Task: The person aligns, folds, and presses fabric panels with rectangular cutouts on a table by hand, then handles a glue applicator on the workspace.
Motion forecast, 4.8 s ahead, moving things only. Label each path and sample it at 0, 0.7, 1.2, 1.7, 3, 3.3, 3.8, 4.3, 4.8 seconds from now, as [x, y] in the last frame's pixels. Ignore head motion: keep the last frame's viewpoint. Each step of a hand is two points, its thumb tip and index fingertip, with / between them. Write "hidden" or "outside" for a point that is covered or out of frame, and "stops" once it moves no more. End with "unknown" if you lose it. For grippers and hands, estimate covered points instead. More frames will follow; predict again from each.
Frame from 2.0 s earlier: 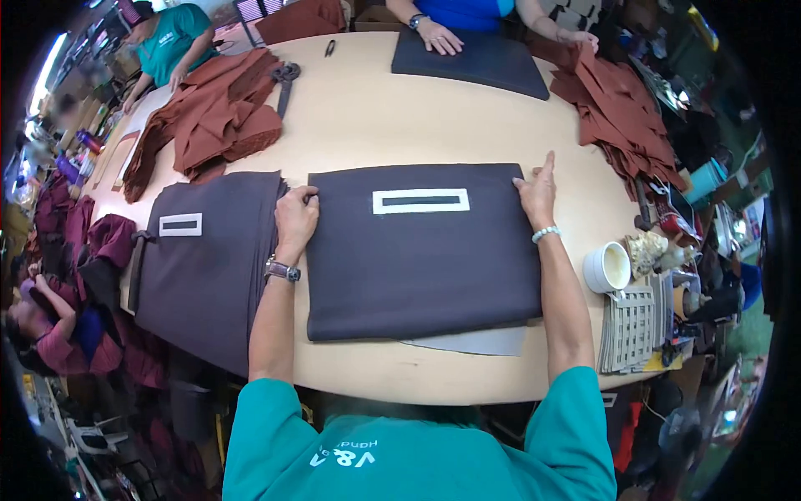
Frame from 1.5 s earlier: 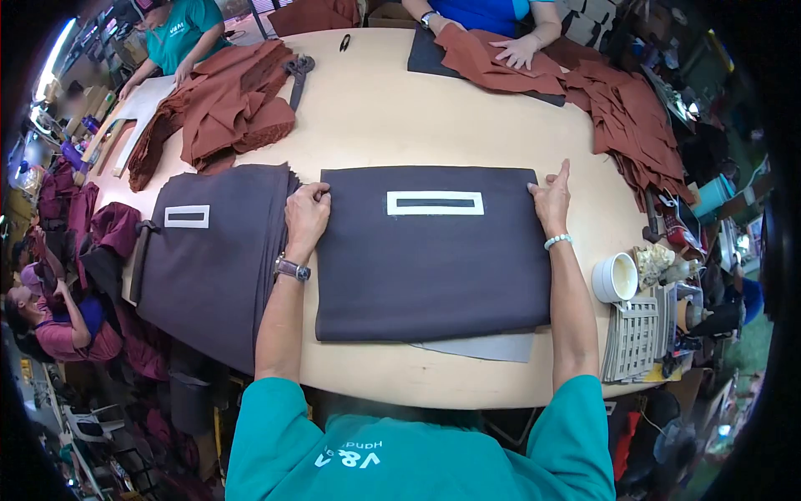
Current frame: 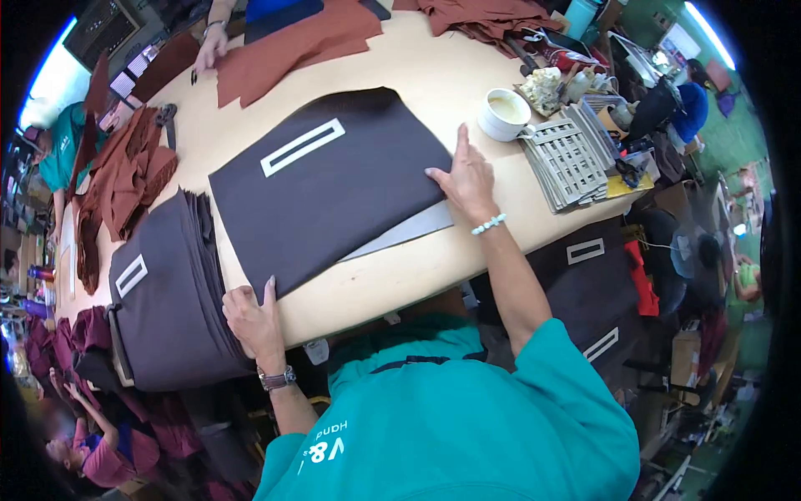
dark fabric panel with white rectangular frame: [328, 188] [417, 175] [574, 303] [586, 324] [584, 329] [586, 328] [590, 328] [582, 325] [601, 317]
left hand: [268, 281]/[251, 294] [264, 245]/[268, 204] [534, 315]/[542, 290] [554, 348]/[559, 318] [525, 346]/[522, 339] [525, 350]/[524, 342] [557, 308]/[542, 285] [550, 304]/[545, 303] [515, 317]/[513, 305]
right hand: [435, 169]/[469, 125] [507, 121]/[534, 74] [640, 316]/[657, 301] [644, 323]/[662, 307] [621, 339]/[637, 349] [626, 342]/[643, 347] [640, 338]/[653, 346] [625, 334]/[642, 341] [603, 266]/[635, 257]

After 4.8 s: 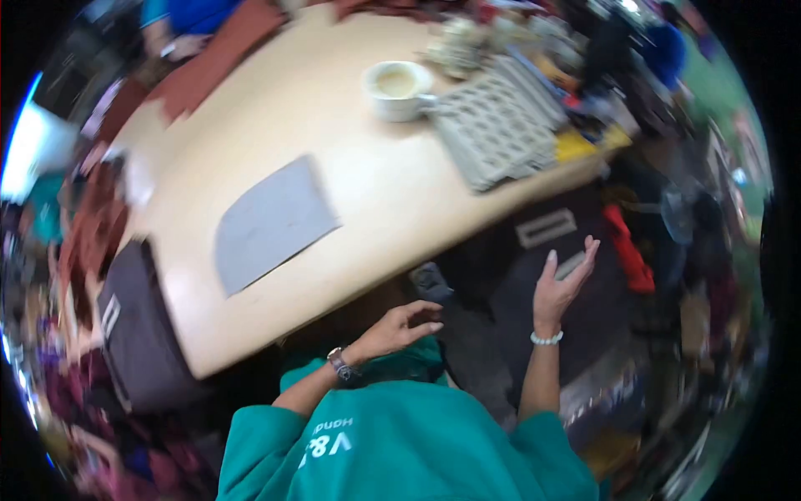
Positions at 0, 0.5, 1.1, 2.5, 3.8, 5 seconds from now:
dark fabric panel with white rectangular frame: [135, 332] [135, 332] [109, 356] [236, 309] [241, 262] [265, 269]
left hand: [438, 327]/[441, 310] [140, 326]/[135, 319] [143, 310]/[139, 309] [259, 304]/[250, 280] [255, 285]/[220, 257] [254, 284]/[221, 259]
right hand: [556, 253]/[598, 238] [281, 255]/[285, 203] [279, 247]/[286, 201] [310, 208]/[322, 153] [399, 88]/[403, 62] [322, 213]/[303, 187]

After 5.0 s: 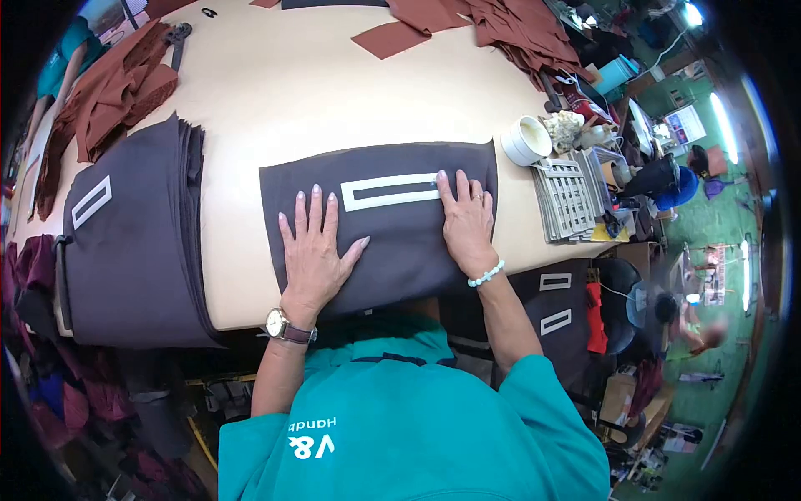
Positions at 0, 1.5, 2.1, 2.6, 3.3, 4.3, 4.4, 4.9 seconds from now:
left hand: [361, 241]/[330, 198] [362, 250]/[318, 189] stops
right hand: [453, 205]/[445, 175] [369, 223]/[358, 182] [365, 220]/[347, 181] [449, 215]/[436, 181] [430, 218]/[427, 181] [407, 209]/[387, 171] [424, 205]/[416, 170] [390, 212]/[385, 181]

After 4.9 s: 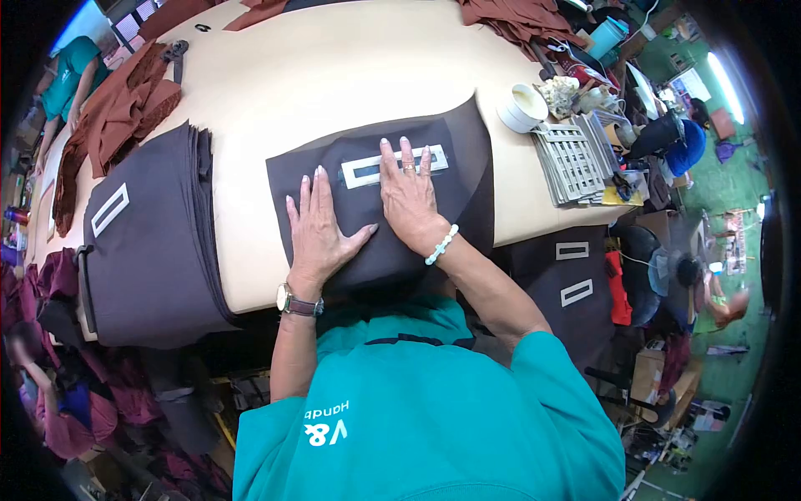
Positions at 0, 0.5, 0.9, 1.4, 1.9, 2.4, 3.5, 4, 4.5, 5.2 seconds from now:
dark fabric panel with white rectangular frame: [382, 213] [400, 212] [404, 214] [244, 209] [87, 335] [148, 277] [136, 259] [136, 263] [139, 260] [183, 241]
dark metal hammer: [85, 288] [85, 288] [85, 288] [85, 288] [85, 288] [85, 288] [84, 277] [69, 264] [78, 266] [85, 286]
left hand: [369, 228]/[319, 169] [370, 225]/[325, 171] [309, 241]/[287, 226] [102, 288]/[48, 269] unknown
right hand: [390, 185]/[382, 157] [495, 200]/[527, 167] [503, 201]/[538, 177] [494, 111]/[515, 67] [150, 194]/[164, 95] [177, 179]/[177, 129] [178, 177]/[188, 129] [177, 177]/[185, 131] [173, 172]/[189, 127] [262, 103]/[284, 58]

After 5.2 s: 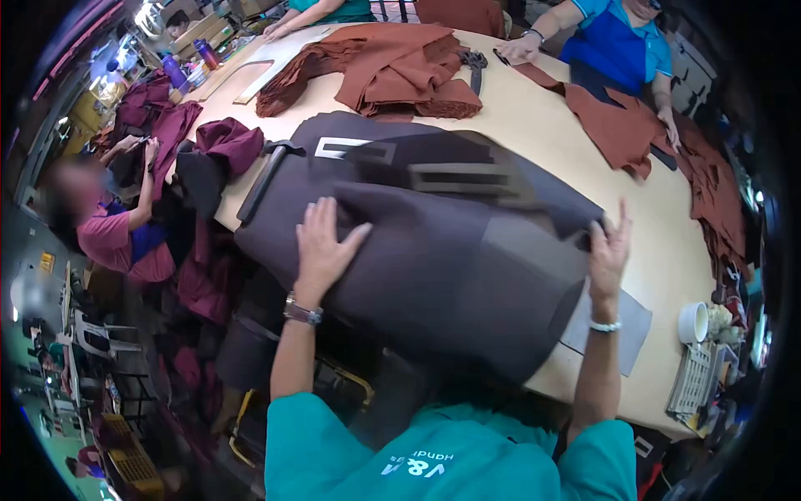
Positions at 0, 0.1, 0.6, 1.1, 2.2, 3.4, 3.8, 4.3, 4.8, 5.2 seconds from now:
dark fabric panel with white rectangular frame: [451, 263] [484, 278] [528, 297] [671, 160] [578, 295] [579, 259] [570, 264] [569, 261] [595, 258] [597, 277]
left hand: [365, 230]/[329, 201] [399, 248]/[364, 213] [452, 188]/[447, 181] [615, 110]/[623, 58] [525, 237]/[529, 211] [520, 202]/[519, 178] [517, 187]/[514, 178] [513, 190]/[509, 182] [578, 294]/[586, 262] [547, 362]/[560, 324]
right hand: [594, 220]/[621, 196] [624, 247]/[645, 229] [647, 289]/[665, 266] unknown

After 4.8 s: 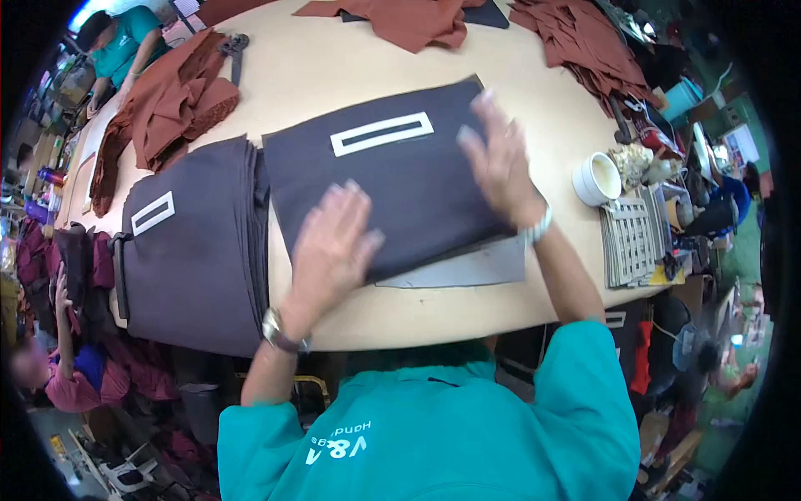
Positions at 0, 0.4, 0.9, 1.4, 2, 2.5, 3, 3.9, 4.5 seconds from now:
dark fabric panel with white rectangular frame: [386, 182] [401, 200] [437, 204] [442, 200] [485, 270] [563, 327] [604, 417] [585, 414] [581, 412]
left hand: [370, 238]/[361, 199] [393, 315]/[383, 271] [329, 289]/[300, 277] [340, 266]/[333, 246] [379, 352]/[341, 303] [474, 313]/[477, 285] [553, 410]/[568, 389] [554, 400]/[553, 391] [542, 397]/[540, 387]
right hand: [460, 142]/[484, 98] [433, 295]/[453, 247] [539, 200]/[583, 190] [536, 205]/[563, 181] [568, 250]/[605, 219] [640, 321]/[675, 311] [634, 425]/[656, 417] [587, 429]/[588, 444] [596, 416]/[603, 430]

